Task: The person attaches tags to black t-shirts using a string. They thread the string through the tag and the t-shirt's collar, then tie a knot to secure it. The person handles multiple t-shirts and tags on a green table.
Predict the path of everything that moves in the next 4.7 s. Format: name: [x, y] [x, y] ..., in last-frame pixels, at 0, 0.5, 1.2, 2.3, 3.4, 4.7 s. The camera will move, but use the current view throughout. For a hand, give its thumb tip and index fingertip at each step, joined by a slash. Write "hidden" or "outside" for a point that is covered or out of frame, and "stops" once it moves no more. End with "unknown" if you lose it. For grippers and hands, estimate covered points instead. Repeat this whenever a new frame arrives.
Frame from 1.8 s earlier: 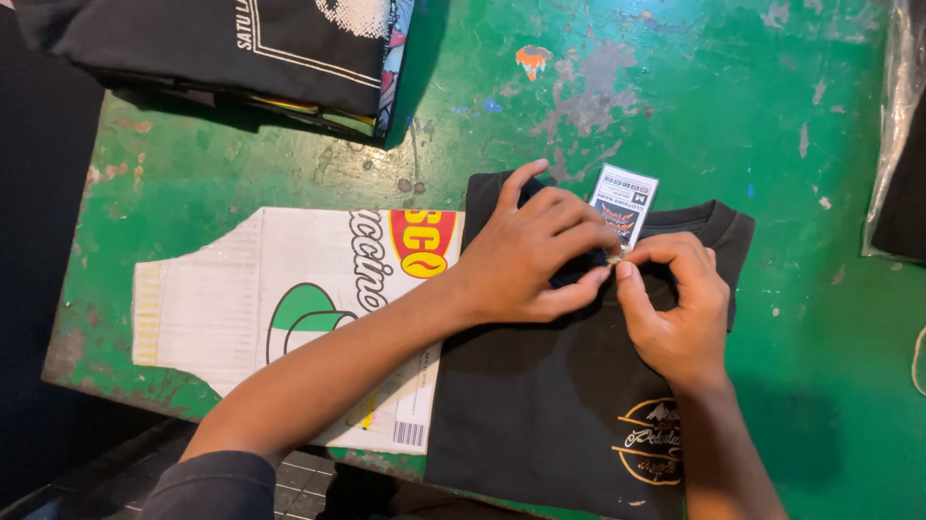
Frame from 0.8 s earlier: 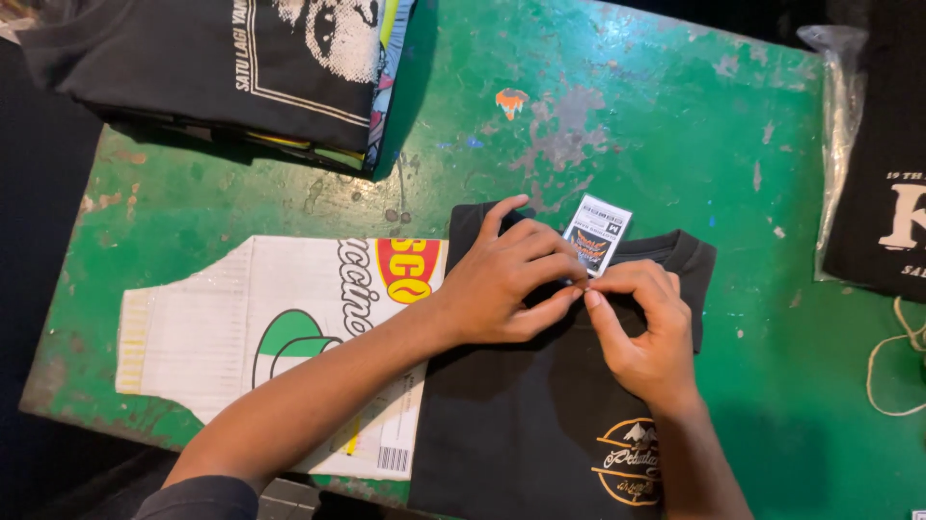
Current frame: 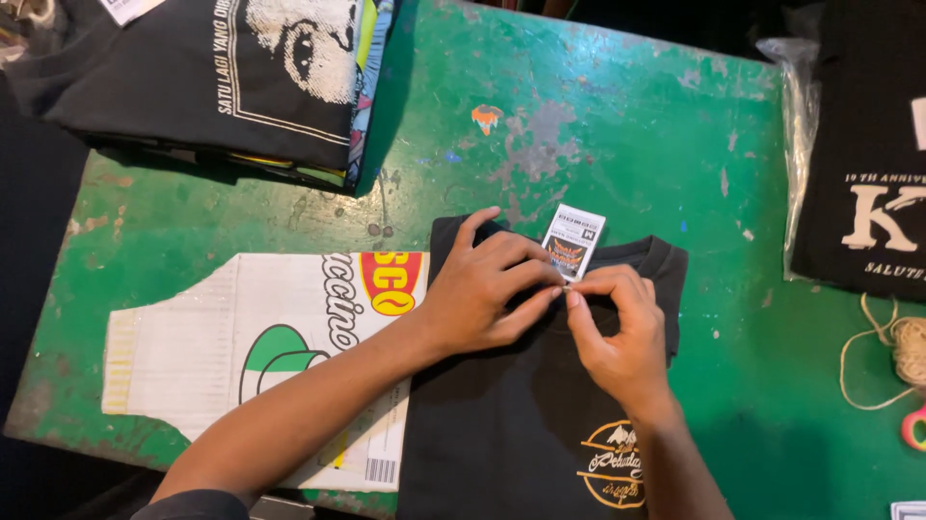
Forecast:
white printed hang tag: [572, 243] [575, 242] [569, 241] [574, 239] [578, 249] [659, 269]
left hand: [555, 290]/[554, 281] [558, 294]/[556, 283] [550, 288]/[548, 280] [546, 279]/[544, 268] [540, 280]/[529, 276] [544, 288]/[573, 260]
right hand: [571, 294]/[575, 292] [569, 296]/[571, 294] [582, 287]/[578, 285] [584, 289]/[586, 288] [602, 291]/[610, 254] [662, 274]/[700, 240]

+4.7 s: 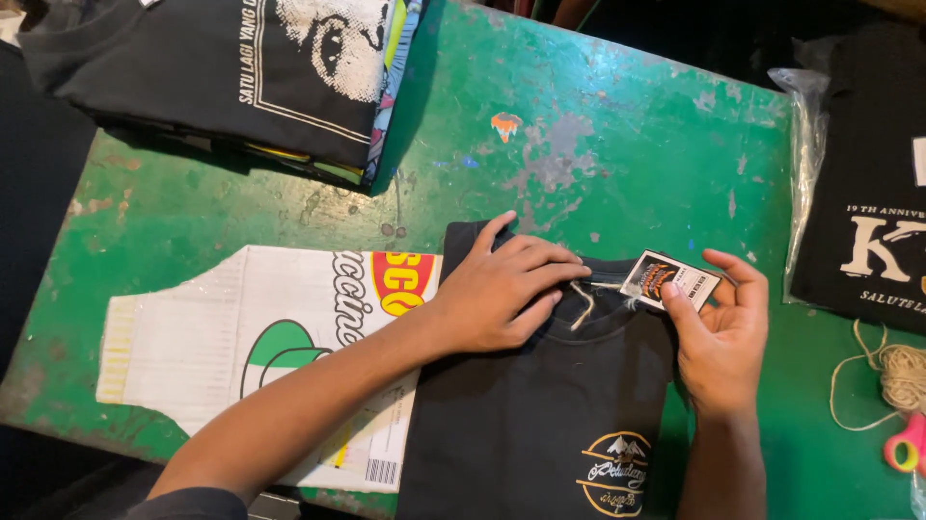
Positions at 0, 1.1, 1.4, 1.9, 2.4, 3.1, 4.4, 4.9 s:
white printed hang tag: [670, 283] [679, 283] [680, 285] [679, 282] [716, 291] stops
short piece of twine: [586, 293] [589, 280] [591, 281] [589, 278] [566, 257] [539, 219] [588, 282] [598, 282]
left hand: [556, 296]/[587, 270] [567, 282]/[573, 280] [569, 281]/[573, 279] [567, 278]/[569, 275] [551, 254]/[557, 257] [531, 211]/[535, 223] [535, 282]/[554, 293] [574, 296]/[588, 266]
right hand: [671, 288]/[709, 257] [693, 280]/[721, 259] [693, 281]/[720, 257] [696, 283]/[724, 256] [728, 286]/[742, 267] [588, 266]/[579, 267] [652, 266]/[619, 318] [625, 277]/[596, 326]

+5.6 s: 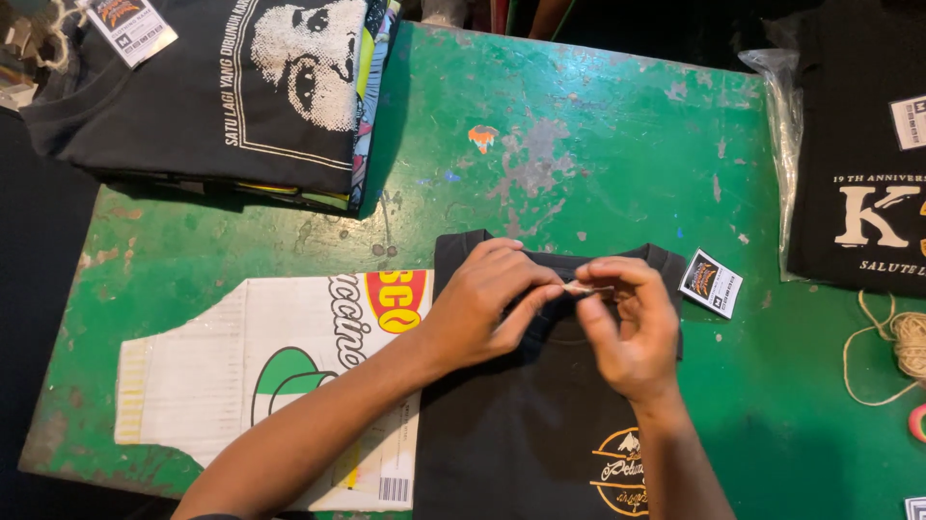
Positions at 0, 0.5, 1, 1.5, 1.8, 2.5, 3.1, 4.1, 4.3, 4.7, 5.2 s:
short piece of twine: [577, 287] [563, 291] [576, 306] [560, 291] [542, 300] [556, 305] [555, 295] [560, 298] [560, 289] [559, 279] [562, 271]
left hand: [559, 291]/[561, 280] [553, 295]/[563, 286] [561, 310]/[577, 297] [549, 303]/[561, 296] [550, 307]/[559, 293] [545, 310]/[558, 298] [546, 302]/[559, 295] [540, 289]/[546, 302] [544, 286]/[554, 293] [542, 280]/[561, 280] [542, 290]/[575, 269]
right hand: [588, 295]/[593, 273] [572, 289]/[574, 295] [600, 289]/[576, 329] [567, 299]/[569, 294] [571, 298]/[569, 296] [575, 293]/[566, 318] [560, 300]/[564, 298] [584, 293]/[580, 300] [582, 287]/[581, 296] [567, 285]/[571, 291] [560, 290]/[565, 292]

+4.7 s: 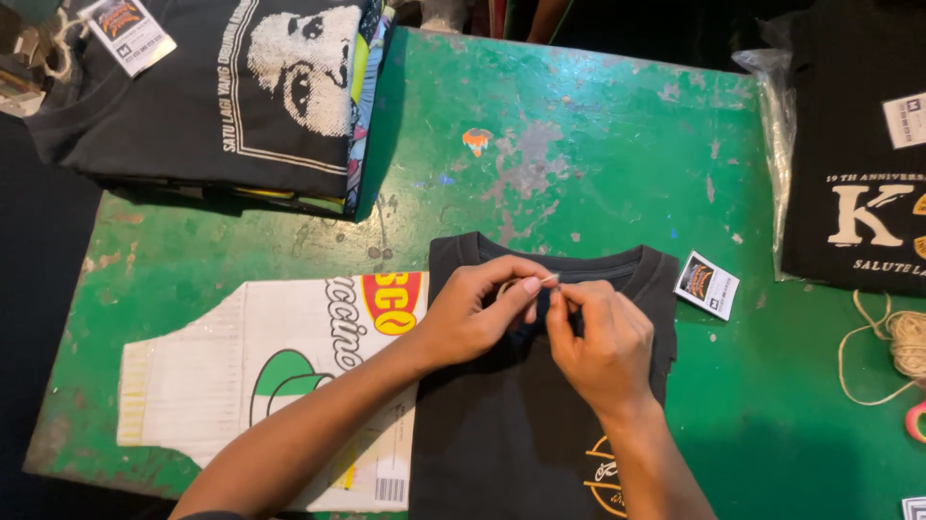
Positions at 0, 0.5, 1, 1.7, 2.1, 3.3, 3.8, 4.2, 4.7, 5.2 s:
short piece of twine: [551, 282] [554, 274] [562, 264] [556, 275] [552, 280] [539, 283] [530, 285] [530, 289] [534, 285] [544, 280]
left hand: [534, 282]/[554, 282] [534, 293]/[566, 272] [524, 304]/[561, 261] [532, 295]/[538, 256] [547, 297]/[556, 280] [543, 291]/[538, 287] [533, 295]/[528, 287] [529, 294]/[530, 288] [533, 291]/[533, 291] [535, 284]/[545, 283]

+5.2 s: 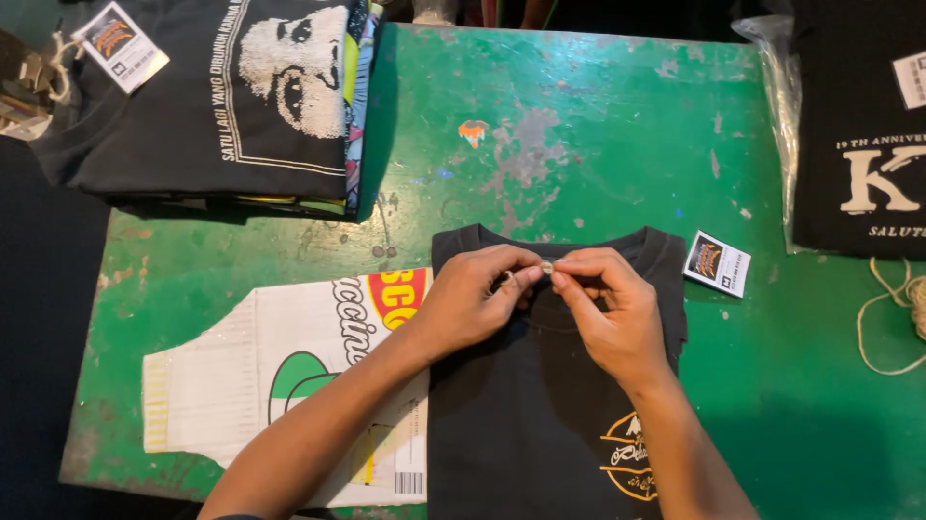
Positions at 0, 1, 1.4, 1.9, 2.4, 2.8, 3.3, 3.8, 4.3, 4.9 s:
short piece of twine: [547, 267] [537, 279] [535, 276] [531, 271] [530, 266] [536, 260] [543, 268] [545, 273] [548, 277] [548, 286]
left hand: [538, 272]/[548, 270] [529, 277]/[546, 279] [527, 276]/[546, 276] [520, 272]/[543, 250] [516, 258]/[530, 234] [531, 261]/[540, 234] [537, 266]/[539, 262] [539, 272]/[539, 269] [540, 277]/[539, 274] [538, 277]/[533, 280]
right hand: [558, 275]/[559, 267] [550, 282]/[547, 260] [559, 278]/[548, 262] [568, 272]/[560, 260] [572, 272]/[561, 262] [571, 271]/[569, 265] [563, 276]/[563, 267] [562, 275]/[562, 274] [552, 284]/[557, 266] [554, 289]/[558, 287]

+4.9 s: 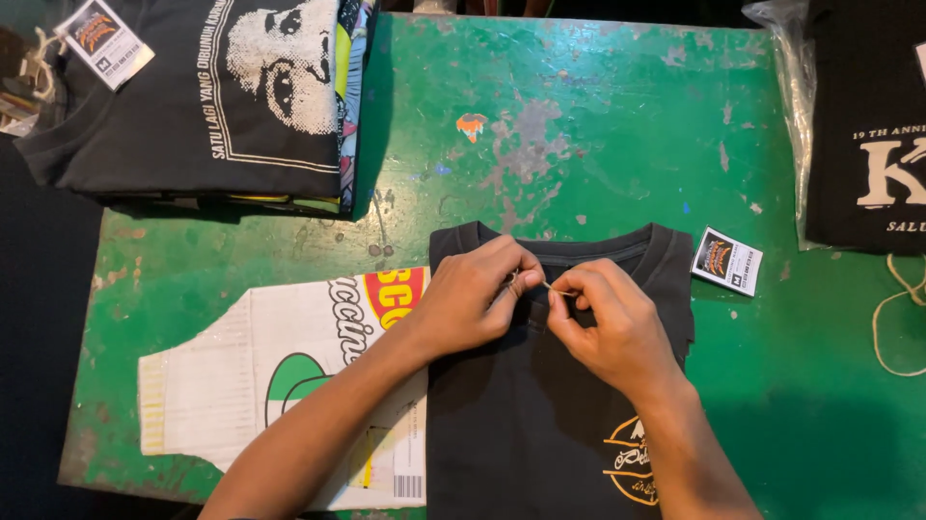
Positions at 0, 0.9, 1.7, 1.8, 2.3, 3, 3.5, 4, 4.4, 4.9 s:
short piece of twine: [547, 286] [545, 281] [565, 243] [563, 243] [550, 240] [561, 257] [545, 263] [556, 273] [546, 257] [435, 198]
left hand: [536, 277]/[532, 280] [535, 276]/[530, 278] [506, 267]/[527, 270] [511, 278]/[541, 272] [519, 290]/[564, 250] [545, 299]/[563, 263] [538, 281]/[544, 271] [550, 297]/[556, 271] [506, 244]/[507, 240] [411, 168]/[419, 166]
right hand: [553, 288]/[557, 287] [567, 289]/[567, 290] [631, 243]/[637, 243] [615, 248]/[630, 219] [544, 285]/[569, 269] [579, 274]/[585, 275] [570, 281]/[571, 290] [573, 277]/[569, 308] [574, 287]/[570, 294] [570, 287]/[574, 294]

